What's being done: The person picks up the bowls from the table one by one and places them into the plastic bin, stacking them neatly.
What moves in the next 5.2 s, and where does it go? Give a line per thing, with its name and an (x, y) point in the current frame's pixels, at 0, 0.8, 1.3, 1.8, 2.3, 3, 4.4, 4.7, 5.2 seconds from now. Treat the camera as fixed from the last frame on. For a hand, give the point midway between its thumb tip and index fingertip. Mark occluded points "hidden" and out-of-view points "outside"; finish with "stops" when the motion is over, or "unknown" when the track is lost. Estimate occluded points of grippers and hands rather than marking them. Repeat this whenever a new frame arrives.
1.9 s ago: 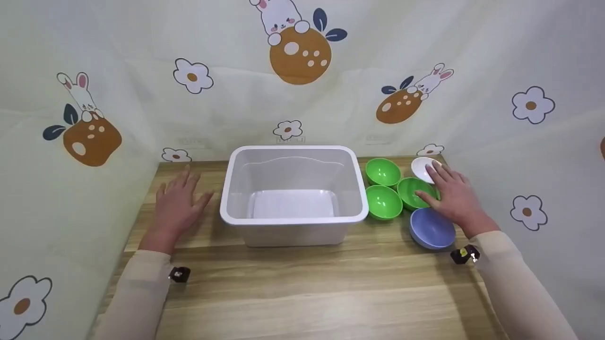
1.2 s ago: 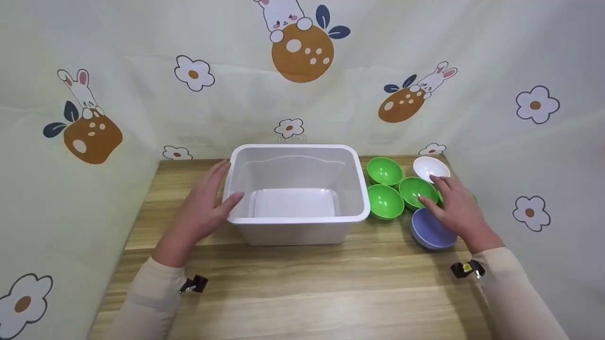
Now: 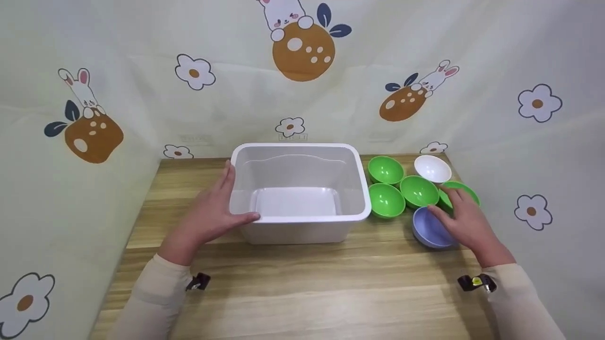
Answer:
blue plastic bowl: (434, 228) (434, 228) (433, 227) (434, 227) (433, 226) (433, 224) (415, 186) (405, 179) (388, 171)
right hand: (429, 200) (430, 221) (432, 227) (432, 227) (432, 226) (430, 223) (412, 187) (401, 180) (383, 172)

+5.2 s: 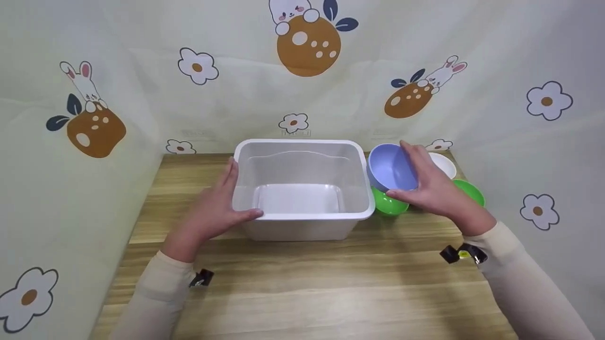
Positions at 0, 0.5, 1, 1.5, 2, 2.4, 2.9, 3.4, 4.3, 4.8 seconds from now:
blue plastic bowl: (393, 169) (374, 164) (350, 161) (333, 158) (310, 157) (295, 156) (282, 161) (275, 171) (267, 183) (268, 188)
right hand: (388, 170) (369, 166) (346, 164) (329, 162) (305, 161) (290, 160) (278, 165) (271, 174) (263, 187) (266, 190)

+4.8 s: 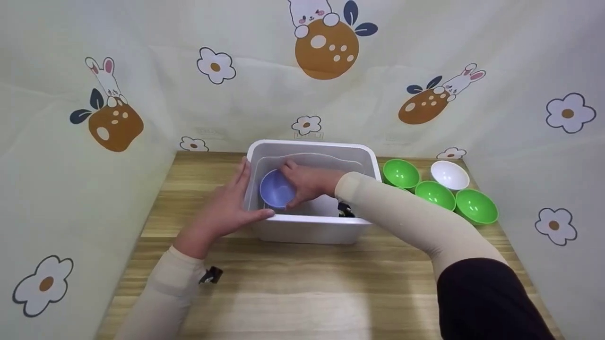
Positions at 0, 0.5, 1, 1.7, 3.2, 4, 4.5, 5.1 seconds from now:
right hand: (276, 191) (278, 195) (280, 198) (281, 197) (401, 174) (444, 192) (458, 193) (470, 202)

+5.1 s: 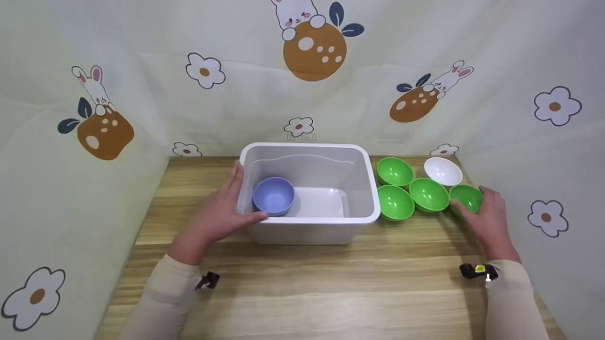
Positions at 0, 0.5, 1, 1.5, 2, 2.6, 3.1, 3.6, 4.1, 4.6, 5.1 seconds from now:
green plastic bowl: (467, 200) (468, 201) (468, 200) (467, 201) (471, 197) (466, 185) (451, 177) (437, 172) (426, 167) (415, 161) (399, 158)
right hand: (463, 197) (468, 203) (467, 203) (465, 203) (469, 198) (466, 186) (452, 176) (436, 171) (426, 167) (414, 163) (397, 161)

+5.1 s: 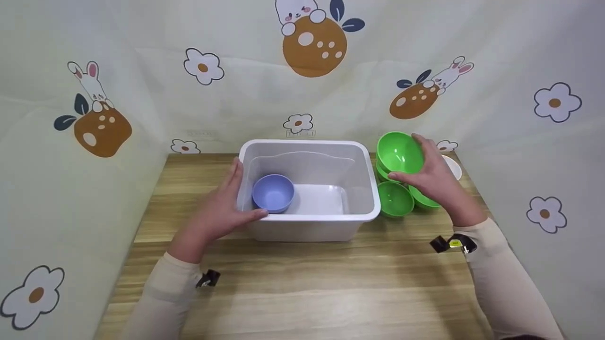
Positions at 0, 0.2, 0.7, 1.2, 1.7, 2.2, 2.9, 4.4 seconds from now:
green plastic bowl: (400, 155) (394, 154) (380, 155) (364, 159) (345, 164) (328, 162) (307, 160) (277, 176)
right hand: (397, 157) (392, 157) (376, 157) (360, 163) (342, 168) (325, 165) (302, 163) (274, 180)

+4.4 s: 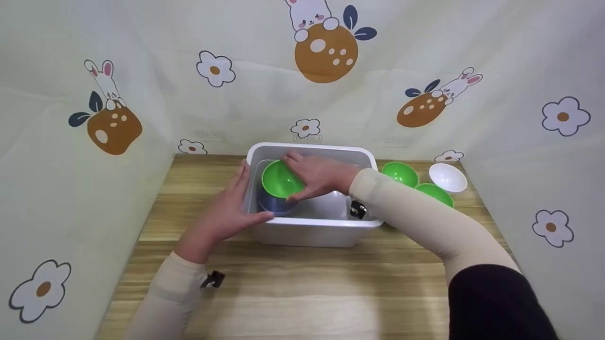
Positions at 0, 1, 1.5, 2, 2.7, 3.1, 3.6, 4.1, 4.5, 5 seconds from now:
green plastic bowl: (284, 179) (278, 188) (277, 191) stops
right hand: (280, 183) (274, 191) (273, 194) (273, 197) (274, 198) (277, 193) (296, 176) (340, 174) (369, 180) (391, 190)

